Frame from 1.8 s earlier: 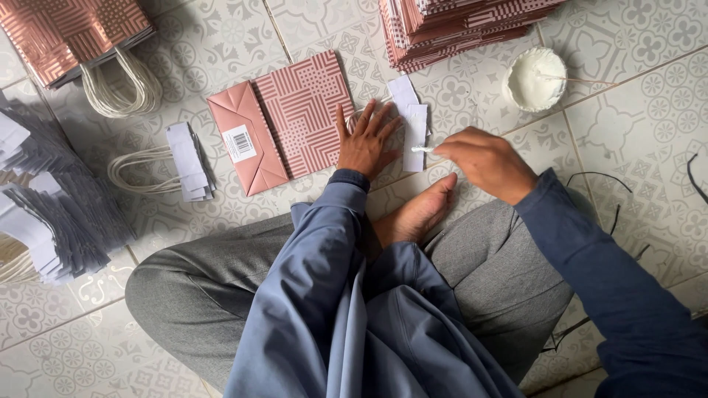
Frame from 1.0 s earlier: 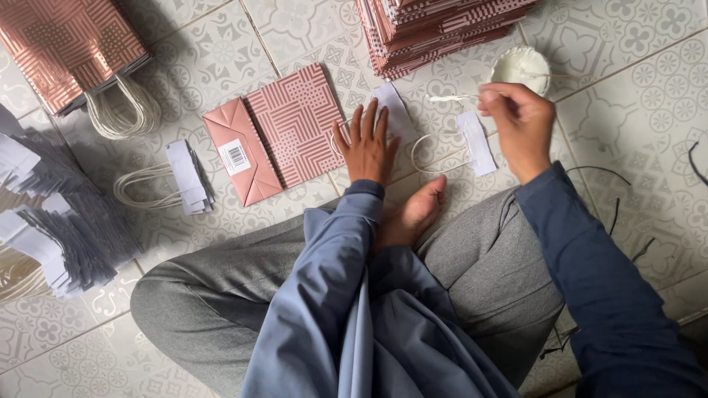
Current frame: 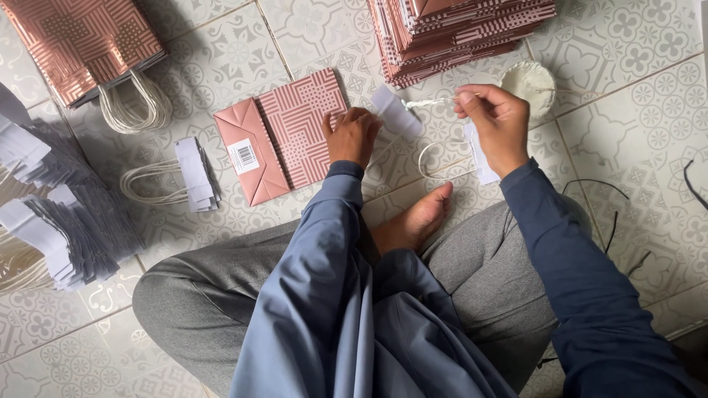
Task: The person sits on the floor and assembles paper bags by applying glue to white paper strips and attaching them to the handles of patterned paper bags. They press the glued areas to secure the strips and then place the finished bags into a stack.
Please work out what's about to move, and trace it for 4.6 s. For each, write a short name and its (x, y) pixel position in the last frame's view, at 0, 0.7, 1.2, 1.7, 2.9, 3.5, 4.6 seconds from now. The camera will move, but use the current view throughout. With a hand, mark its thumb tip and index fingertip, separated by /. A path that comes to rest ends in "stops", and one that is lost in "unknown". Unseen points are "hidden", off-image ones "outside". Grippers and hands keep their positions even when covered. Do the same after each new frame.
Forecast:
glue-covered brush: (436, 102) (413, 95) (421, 113) (447, 123) (425, 112) (453, 123) (549, 93)
left hand: (380, 124)/(373, 123) (396, 142)/(367, 108) (410, 151)/(385, 123) stops
right hand: (463, 94)/(459, 89) (434, 88)/(428, 81) (440, 119)/(436, 117) (467, 125)/(468, 124) (446, 115)/(439, 114) (475, 124)/(473, 126) (568, 122)/(559, 120)

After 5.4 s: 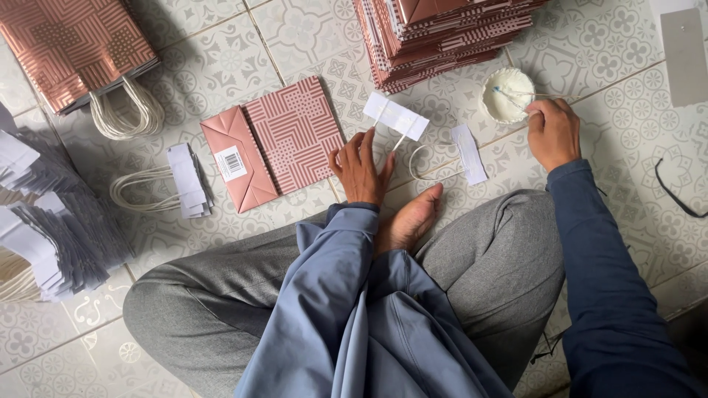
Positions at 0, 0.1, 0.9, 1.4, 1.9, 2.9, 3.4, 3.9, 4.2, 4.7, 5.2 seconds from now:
white cord handle with paper strip: (392, 124) (385, 126) (370, 132) (312, 135) (315, 136) (356, 144) (358, 141) (345, 136) (362, 137) (413, 137) (441, 107)
left hand: (392, 151)/(370, 130) (388, 155)/(365, 133) (376, 159)/(348, 140) (321, 162)/(289, 142) (323, 164)/(296, 143) (358, 172)/(334, 147) (356, 170)/(332, 146) (344, 168)/(317, 145) (349, 173)/(331, 146) (351, 165)/(332, 140) (339, 147)/(311, 110)
right hand: (538, 112)/(526, 109) (536, 112)/(526, 111) (533, 101)/(537, 105) (412, 129)/(390, 120) (414, 127)/(395, 128) (389, 138)/(386, 145) (398, 134)/(403, 145) (405, 158)/(408, 135) (392, 153)/(388, 130) (395, 133)/(395, 128) (430, 113)/(428, 103)

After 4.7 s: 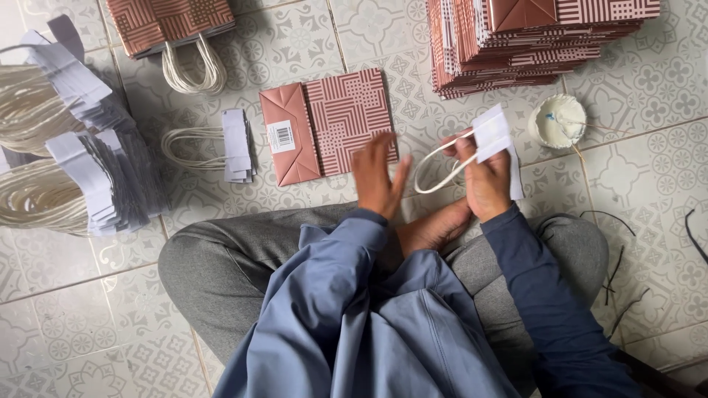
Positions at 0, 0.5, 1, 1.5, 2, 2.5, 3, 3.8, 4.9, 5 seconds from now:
white cord handle with paper strip: (476, 144) (514, 119) (410, 167) (400, 140) (402, 142) (400, 151) (400, 153) (400, 152) (407, 155) (407, 155)
left hand: (407, 160)/(393, 133) (384, 144)/(366, 104) (368, 160)/(368, 156) (365, 150)/(370, 148) (366, 150)/(371, 149) (368, 152)/(372, 152) (371, 155)/(373, 155) (372, 153)/(372, 154) (384, 160)/(390, 140) (386, 156)/(390, 140)
right hand: (459, 137)/(458, 132) (494, 124)/(492, 115) (425, 164)/(423, 157) (418, 136)/(415, 129) (413, 136)/(410, 131) (407, 143)/(404, 139) stops

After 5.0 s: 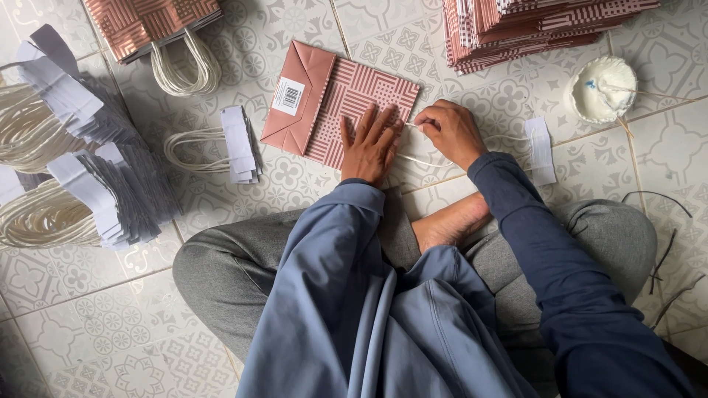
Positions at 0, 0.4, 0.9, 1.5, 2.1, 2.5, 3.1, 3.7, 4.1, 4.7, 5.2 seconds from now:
pink patterned paper bag: (340, 112) (341, 108) (343, 105) (340, 106) (337, 109) (332, 106) (320, 106) (327, 102) (313, 90) (321, 85) (321, 83)
white cord handle with paper strip: (418, 144) (420, 141) (429, 130) (422, 139) (422, 139) (411, 150) (385, 177) (393, 171) (375, 152) (356, 130) (360, 131)
white cord handle with paper strip: (525, 153) (525, 153) (525, 153) (525, 153) (525, 153) (525, 153) (525, 153) (513, 139) (496, 107) (381, 145) (392, 148)
left hand: (397, 142)/(401, 123) (398, 124)/(397, 113) (409, 112)/(413, 81) (410, 115)/(412, 84) (405, 123)/(410, 93) (383, 118)/(384, 91) (305, 146)/(279, 134) (378, 158)/(376, 151) (348, 147)/(348, 119) (341, 143)/(346, 114) (343, 143)/(347, 115)
right hand: (422, 125)/(418, 123) (425, 125)/(421, 122) (426, 117)/(415, 110) (459, 120)/(447, 104) (418, 97)/(406, 74) (410, 90)/(400, 51) (337, 186)/(309, 166) (499, 138)/(496, 135) (518, 141)/(523, 126) (415, 138)/(410, 131) (408, 131)/(402, 123)

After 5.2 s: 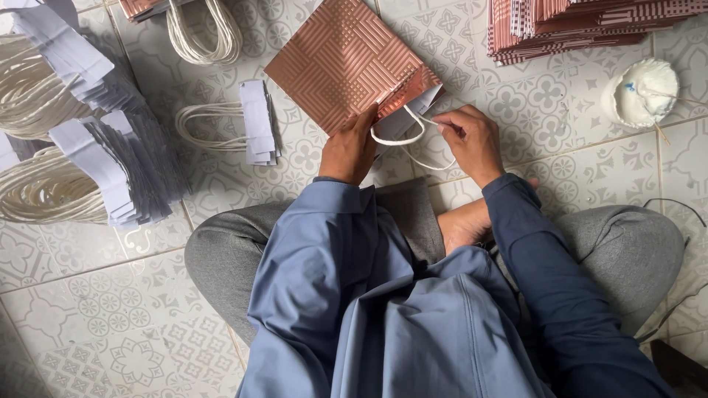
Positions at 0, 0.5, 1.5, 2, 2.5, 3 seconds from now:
white cord handle with paper strip: (397, 125) (411, 135) (417, 140) (424, 148) (429, 150) (430, 152)
left hand: (370, 135)/(377, 105) (379, 134)/(385, 110) (381, 140)/(383, 113) (385, 145)/(383, 114) stops

